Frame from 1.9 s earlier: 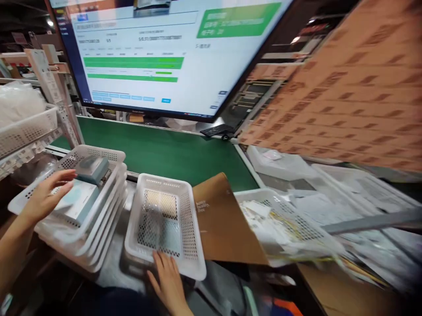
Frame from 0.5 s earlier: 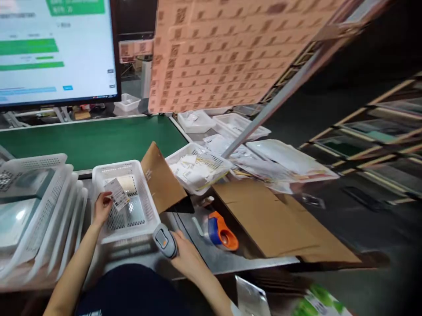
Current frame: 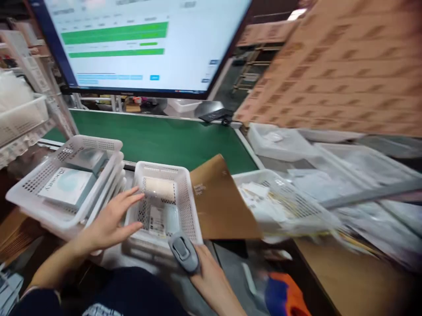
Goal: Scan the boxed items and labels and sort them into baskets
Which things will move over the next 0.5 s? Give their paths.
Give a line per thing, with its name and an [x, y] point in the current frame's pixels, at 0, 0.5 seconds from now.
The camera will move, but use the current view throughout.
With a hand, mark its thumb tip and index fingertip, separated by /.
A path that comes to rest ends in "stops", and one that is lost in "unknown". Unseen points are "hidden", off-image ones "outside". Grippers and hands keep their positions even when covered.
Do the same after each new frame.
gray handheld barcode scanner: [184, 252] [183, 243]
left hand: [138, 219]/[142, 194] [92, 147]/[85, 151]
right hand: [189, 266]/[178, 246] [185, 251]/[178, 238]

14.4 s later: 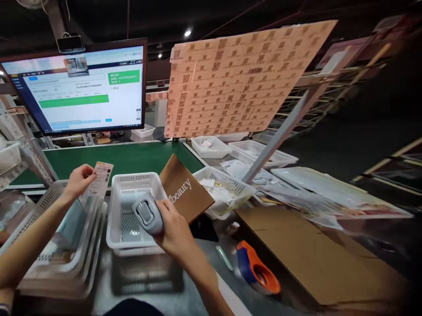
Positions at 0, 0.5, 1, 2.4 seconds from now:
gray handheld barcode scanner: [148, 213] [156, 216] [169, 209] [182, 234]
white paper label: [100, 178] [134, 225] stops
light blue product box: [83, 194] [83, 194] [97, 164] [134, 193]
light blue product box: [70, 225] [70, 225] [70, 225] [78, 187]
left hand: [95, 174]/[91, 174] [95, 183]/[86, 172] [83, 179]/[92, 172] [63, 188]/[47, 180]
right hand: [156, 230]/[148, 205] [164, 227]/[156, 214] [166, 222]/[165, 211] [179, 237]/[167, 226]

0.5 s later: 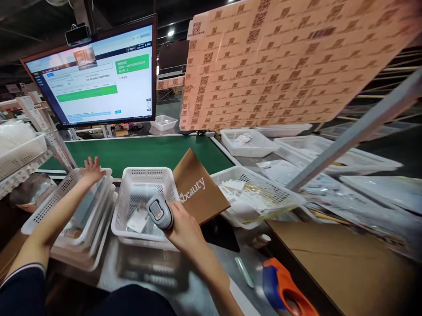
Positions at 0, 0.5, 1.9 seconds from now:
gray handheld barcode scanner: [160, 212] [171, 206] [180, 232]
light blue product box: [96, 186] [105, 156] [138, 186]
light blue product box: [82, 212] [82, 212] [85, 175]
left hand: [105, 173]/[98, 163] [91, 168]/[99, 162] [73, 174]/[62, 166]
right hand: [166, 223]/[160, 209] [164, 218]/[166, 207] [177, 235]/[166, 222]

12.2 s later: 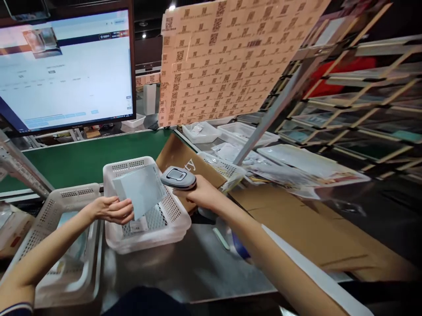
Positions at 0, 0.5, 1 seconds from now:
gray handheld barcode scanner: [179, 178] [168, 198] [155, 223]
light blue product box: [140, 191] [129, 182] [129, 182]
light blue product box: [73, 235] [68, 234] [96, 197]
left hand: [126, 212]/[130, 215] [74, 223]/[61, 208] [90, 230]/[97, 232]

